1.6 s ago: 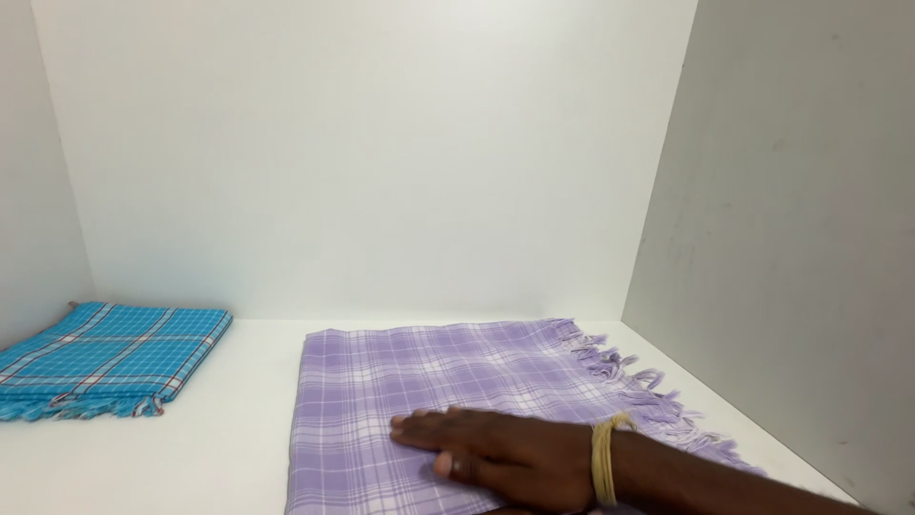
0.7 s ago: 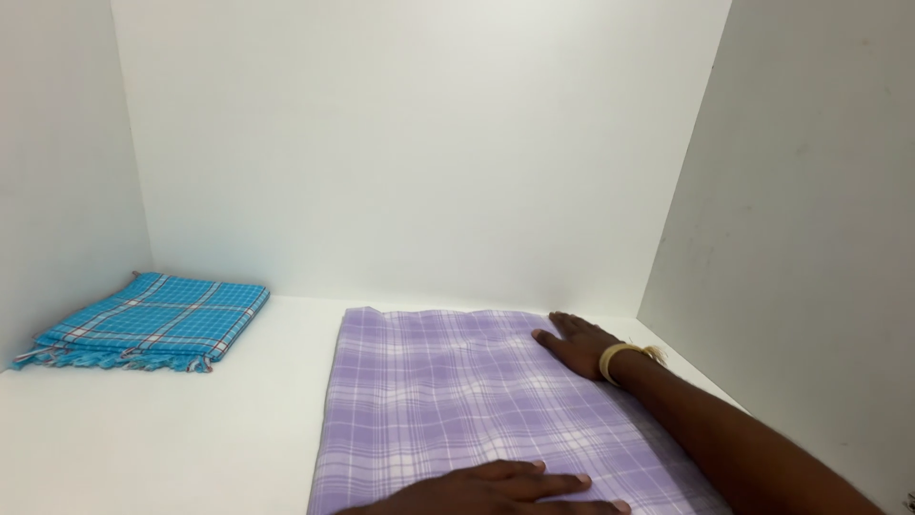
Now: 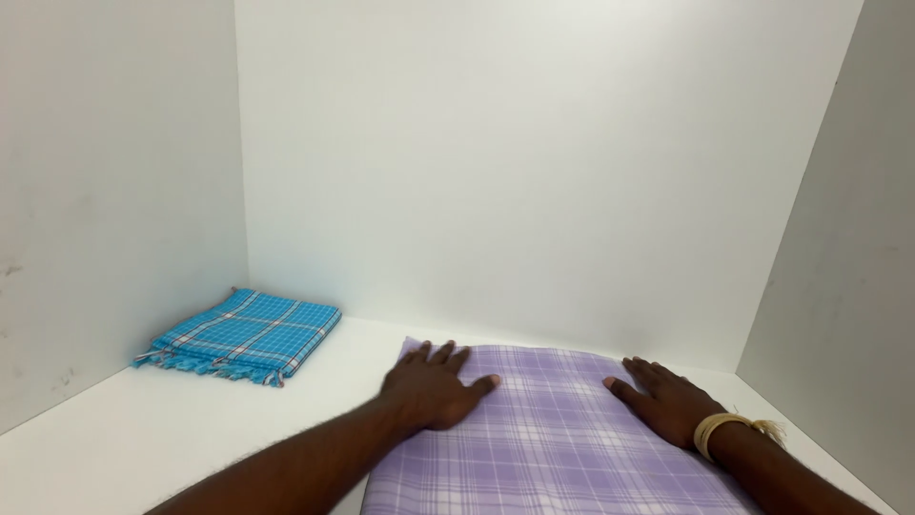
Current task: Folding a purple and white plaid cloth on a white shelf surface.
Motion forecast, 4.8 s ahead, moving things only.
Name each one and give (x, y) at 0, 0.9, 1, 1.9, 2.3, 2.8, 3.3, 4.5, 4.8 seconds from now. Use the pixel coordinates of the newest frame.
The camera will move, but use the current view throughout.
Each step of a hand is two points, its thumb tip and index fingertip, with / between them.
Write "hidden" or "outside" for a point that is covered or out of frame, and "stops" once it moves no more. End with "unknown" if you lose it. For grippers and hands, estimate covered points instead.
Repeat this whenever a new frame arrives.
left hand: (496, 378)/(463, 349) (475, 366)/(450, 337) (477, 368)/(447, 338) (598, 385)/(568, 359) (604, 385)/(566, 356) (567, 385)/(545, 350) (506, 367)/(496, 342) (429, 357)/(414, 367) (429, 339)/(412, 357)
right hand: (612, 385)/(632, 363) (573, 380)/(575, 355) (586, 378)/(595, 354) (598, 384)/(589, 365) (606, 390)/(594, 367) (603, 390)/(596, 368) (602, 392)/(595, 368) (412, 422)/(404, 378) (411, 427)/(411, 368)

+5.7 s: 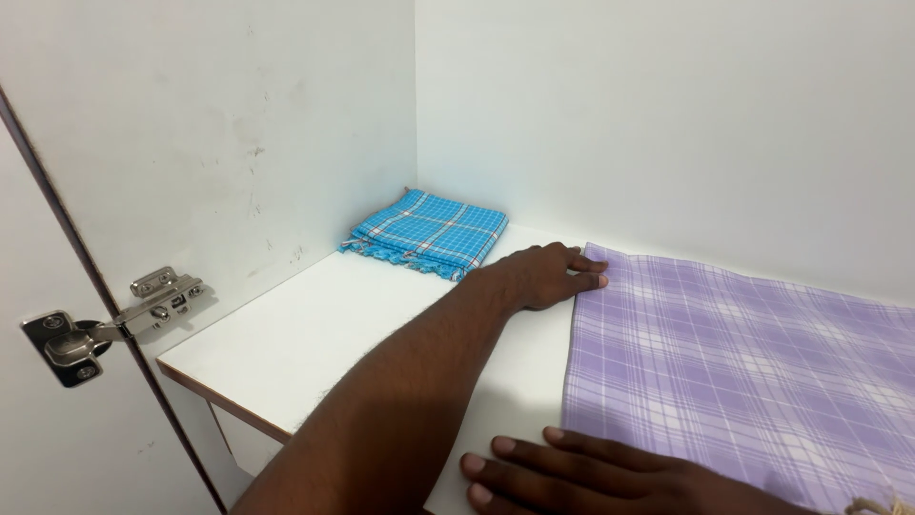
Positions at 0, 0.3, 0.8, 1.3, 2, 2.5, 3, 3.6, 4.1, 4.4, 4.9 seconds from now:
purple and white plaid cloth: (758, 375) (758, 375) (758, 375) (758, 375) (758, 375) (758, 375) (758, 375) (758, 375) (758, 375) (758, 375) (770, 396)
left hand: (608, 283)/(601, 268) (609, 283)/(601, 271) (603, 282)/(597, 272) (606, 285)/(600, 273) (606, 287)/(600, 275) (618, 291)/(607, 276) (612, 280)/(603, 260) (627, 285)/(590, 249) (642, 289)/(585, 254) (639, 288)/(582, 254) (626, 303)/(583, 285)
right hand: outside/(510, 488) outside outside outside (724, 514)/(690, 483) (596, 490)/(563, 398) outside/(562, 492) (698, 314)/(679, 277) (845, 335)/(836, 302) (900, 341)/outside outside

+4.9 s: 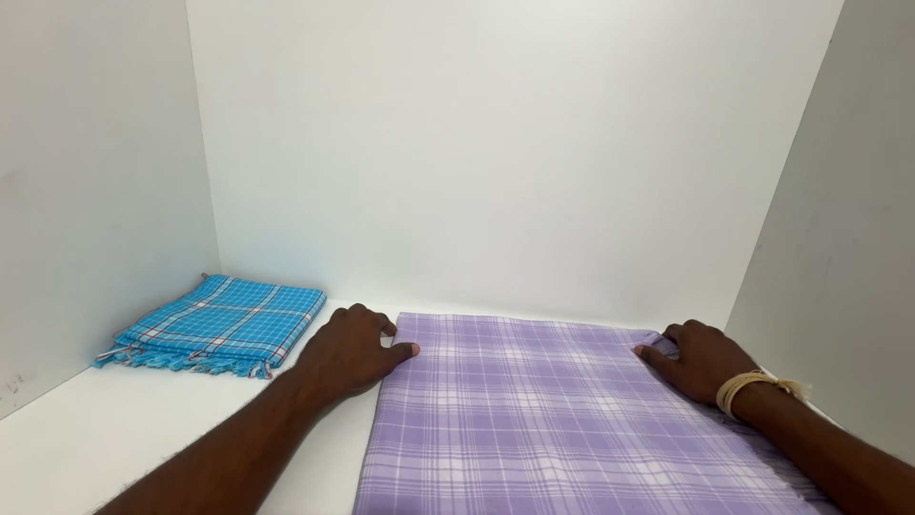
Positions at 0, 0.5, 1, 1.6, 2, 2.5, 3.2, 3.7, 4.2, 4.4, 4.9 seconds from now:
purple and white plaid cloth: (543, 409) (537, 407) (570, 406) (584, 426) (573, 416) (564, 417) (564, 417) (564, 417) (555, 410) (558, 411) (550, 413)
left hand: (417, 354)/(386, 342) (404, 343)/(389, 307) (412, 363)/(414, 372) (397, 328)/(389, 320) (401, 335)/(393, 322) (448, 358)/(448, 330) (461, 357)/(441, 328) (444, 353)/(419, 318) (417, 340)/(424, 273) (402, 327)/(413, 278) (404, 339)/(387, 307)
right hand: (637, 349)/(674, 359) (628, 347)/(659, 346) (617, 336)/(614, 321) (492, 330)/(527, 316) (414, 361)/(433, 323) (451, 364)/(464, 338) (606, 351)/(618, 328) (591, 354)/(592, 326) (570, 355)/(570, 333) (558, 359)/(551, 340) (611, 350)/(610, 330)

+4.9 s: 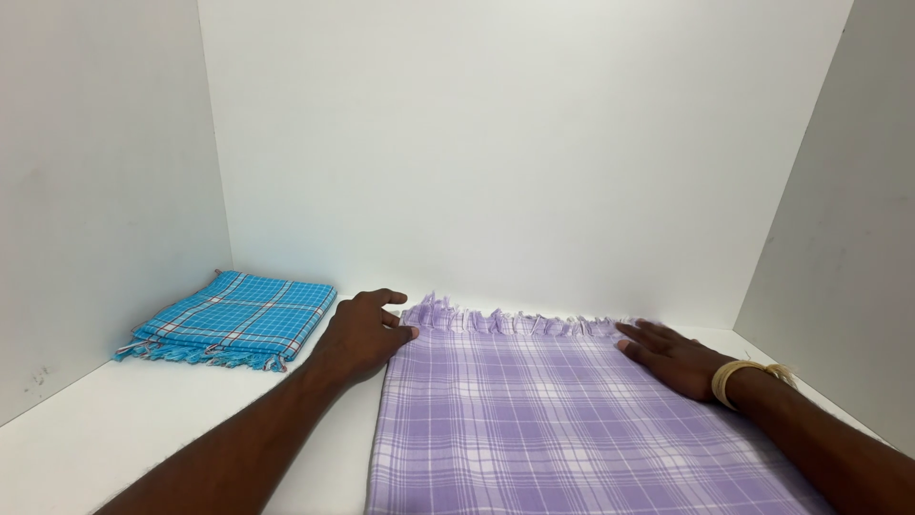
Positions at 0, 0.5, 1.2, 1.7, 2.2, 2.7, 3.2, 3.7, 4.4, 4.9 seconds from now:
purple and white plaid cloth: (563, 409) (562, 409) (558, 410) (555, 412) (542, 417) (544, 421) (559, 410) (576, 377) (594, 341) (585, 369)
left hand: (417, 334)/(399, 302) (417, 338)/(395, 348) (431, 325)/(403, 306) (430, 325)/(390, 306) (441, 316)/(403, 303) (456, 345)/(415, 323) (409, 366)/(363, 375) (445, 247)/(441, 258) (455, 281)/(451, 299) (455, 340)/(447, 343)
right hand: (625, 346)/(623, 326) (645, 342)/(685, 339) (652, 341)/(697, 348) (606, 323)/(633, 323) (573, 325)/(599, 312) (550, 329)/(569, 314) (609, 300)/(633, 302) (680, 266)/(677, 271) (817, 292)/(770, 295) (752, 373)/(725, 354)

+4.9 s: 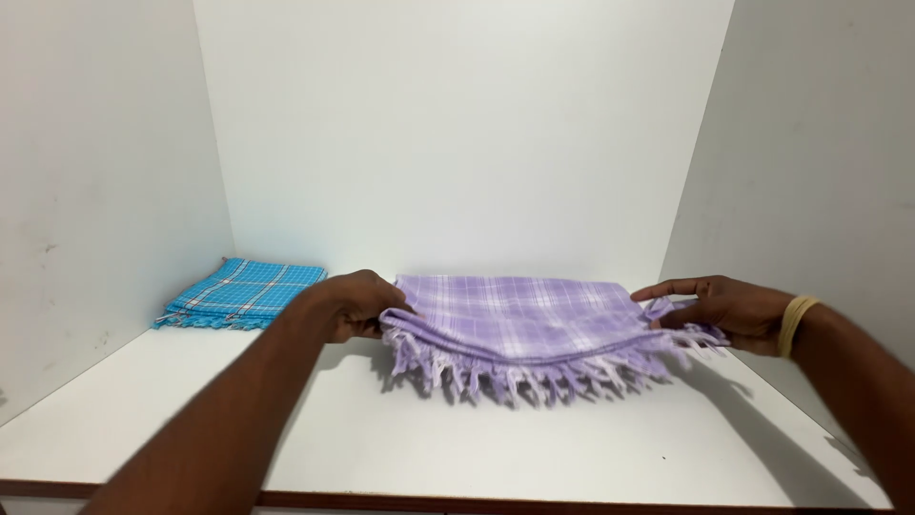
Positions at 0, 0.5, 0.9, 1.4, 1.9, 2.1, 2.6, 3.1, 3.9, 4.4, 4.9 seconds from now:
purple and white plaid cloth: (525, 326) (508, 389) (508, 389) (504, 401) (504, 408) (504, 402) (508, 404) (504, 396) (522, 391) stops
left hand: (411, 308)/(407, 313) (384, 331)/(349, 320) (417, 326)/(440, 289) (425, 341)/(428, 322) (435, 328)/(412, 317) (424, 341)/(407, 314) (417, 307)/(372, 344) (385, 311)/(366, 320) (473, 344)/(443, 317) (474, 346)/(454, 319) (458, 341)/(446, 320)
right hand: (652, 314)/(636, 303) (637, 337)/(660, 335) (557, 300)/(562, 290) (536, 343)/(537, 321) (540, 330)/(539, 329) (535, 355)/(532, 336) (601, 363)/(607, 324) (580, 285)/(588, 278) (509, 309)/(518, 313) (478, 333)/(480, 318) (570, 322)/(595, 310)

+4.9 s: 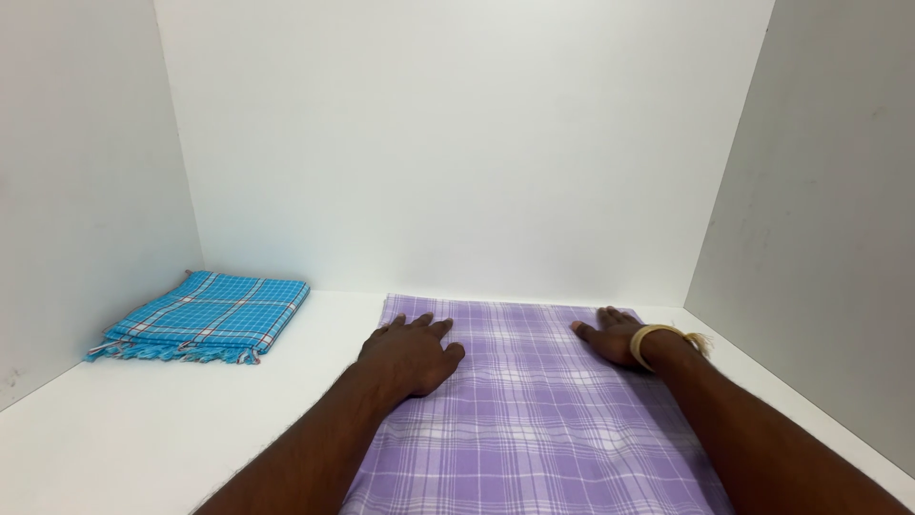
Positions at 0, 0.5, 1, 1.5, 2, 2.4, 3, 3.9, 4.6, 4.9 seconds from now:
left hand: (459, 345)/(446, 321) (479, 351)/(469, 330) (479, 351)/(469, 323) (545, 359)/(538, 358) (570, 335)/(542, 311) (549, 332)/(518, 307) (498, 324)/(462, 300) (464, 336)/(460, 319) (480, 330)/(462, 309) (478, 328)/(457, 309)
right hand: (577, 324)/(603, 311) (483, 346)/(478, 323) (555, 326)/(563, 308) (570, 322)/(575, 302) (576, 332)/(573, 311) (575, 329)/(574, 309) (571, 327)/(572, 310) (471, 348)/(470, 322) (554, 326)/(566, 307) (584, 322)/(601, 306)

